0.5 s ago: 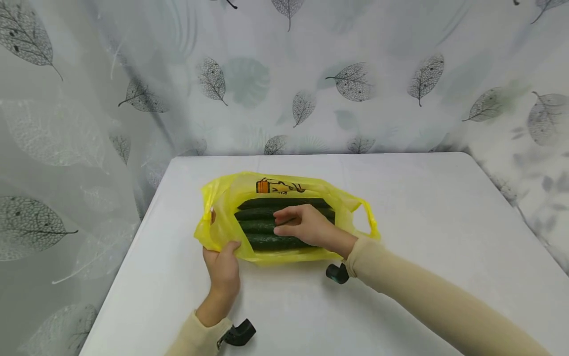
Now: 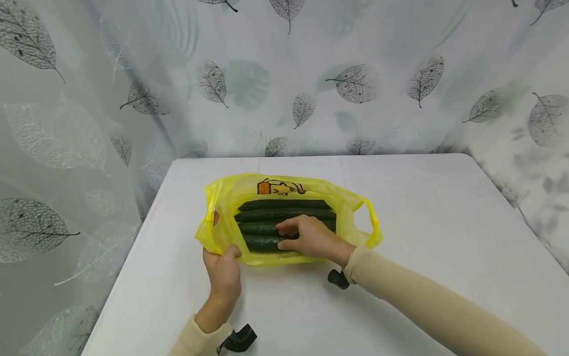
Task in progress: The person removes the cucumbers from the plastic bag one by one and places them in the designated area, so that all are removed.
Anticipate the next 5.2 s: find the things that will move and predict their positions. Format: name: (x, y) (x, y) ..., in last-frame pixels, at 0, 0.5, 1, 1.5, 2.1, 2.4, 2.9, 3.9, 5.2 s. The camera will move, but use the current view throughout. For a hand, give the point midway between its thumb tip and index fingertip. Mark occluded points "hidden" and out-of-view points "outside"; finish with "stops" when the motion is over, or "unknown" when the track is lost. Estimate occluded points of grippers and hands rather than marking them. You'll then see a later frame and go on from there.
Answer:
green cucumber: (286, 243) (286, 245) (288, 248) (289, 250) (288, 238) (285, 234) (280, 229) (332, 145) (383, 165)
left hand: (229, 235) (233, 240) (236, 241) (236, 243) (235, 241) (233, 240) (234, 239) (241, 236) (232, 227)
right hand: (279, 238) (280, 244) (279, 250) (280, 252) (286, 239) (288, 234) (284, 233) (330, 162) (386, 168)

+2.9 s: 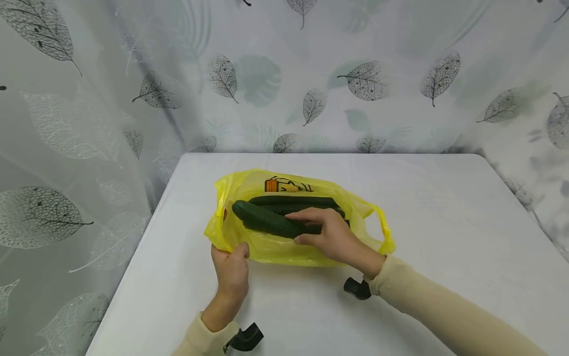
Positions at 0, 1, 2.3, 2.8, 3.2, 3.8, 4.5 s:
green cucumber: (289, 224) (345, 141) (395, 163) (414, 187) (427, 197) (427, 202) (424, 197)
left hand: (242, 233) (249, 231) (241, 221) stops
right hand: (292, 229) (342, 158) (398, 167) (414, 190) (426, 199) (426, 204) (419, 203)

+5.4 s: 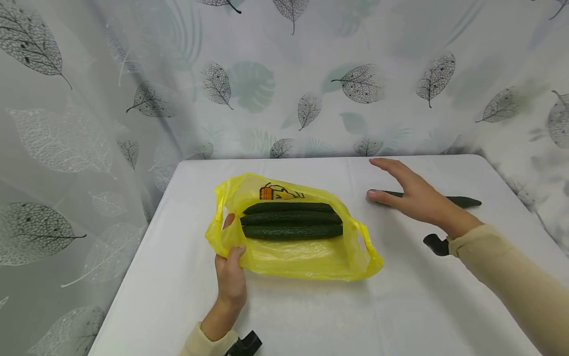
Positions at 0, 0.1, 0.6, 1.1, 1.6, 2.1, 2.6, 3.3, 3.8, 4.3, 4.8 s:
green cucumber: (292, 231) (292, 231) (292, 231) (292, 231) (292, 231) (292, 231) (290, 232) (290, 239) (291, 244) (291, 240) (287, 233)
right hand: (373, 178) (362, 179) (304, 182) (278, 172) (270, 192) (268, 215) (272, 226) (284, 236) (288, 245) (289, 241) (292, 235)

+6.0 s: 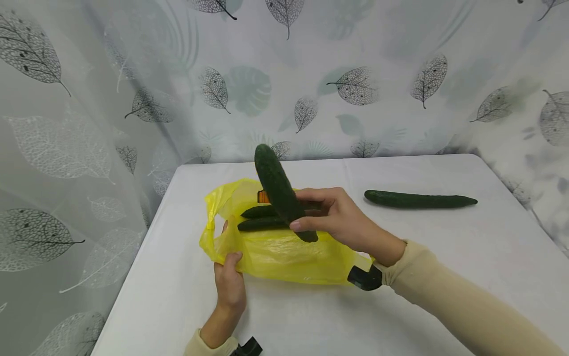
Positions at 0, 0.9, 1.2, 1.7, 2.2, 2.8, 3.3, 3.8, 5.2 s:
green cucumber: (284, 195) (387, 115) (379, 129) (374, 174) (394, 200) (414, 211) (417, 217) stops
right hand: (291, 212) (361, 147) (368, 154) (373, 177) (390, 200) (407, 213) (409, 218) (409, 218) (334, 195)

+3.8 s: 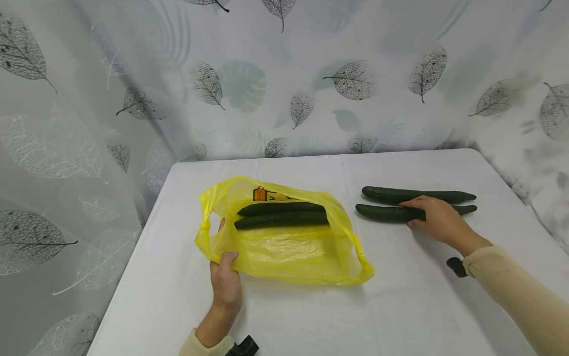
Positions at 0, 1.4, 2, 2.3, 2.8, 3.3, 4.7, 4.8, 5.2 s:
green cucumber: (282, 220) (282, 220) (282, 220) (282, 220) (282, 220) (282, 220) (288, 223) (288, 225) (290, 232)
right hand: (407, 214) (330, 193) (290, 173) (272, 187) (264, 212) (273, 221) (288, 222) (288, 223) (291, 232)

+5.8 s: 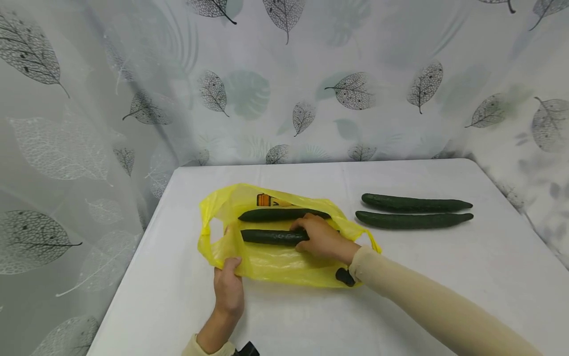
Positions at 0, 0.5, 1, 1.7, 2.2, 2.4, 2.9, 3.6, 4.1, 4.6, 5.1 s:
green cucumber: (290, 237) (284, 235) (283, 234) (299, 199) (348, 155) (372, 139) (395, 144) (402, 209) (411, 230) (420, 239) (421, 237)
left hand: (235, 243) (229, 243) (228, 240) (229, 240) (230, 241) (231, 241) (232, 242) (233, 242) (234, 240) (234, 233) (234, 229)
right hand: (295, 239) (297, 239) (301, 242) (310, 219) (340, 183) (358, 171) (386, 172) (407, 216) (419, 234) (427, 241) (429, 240)

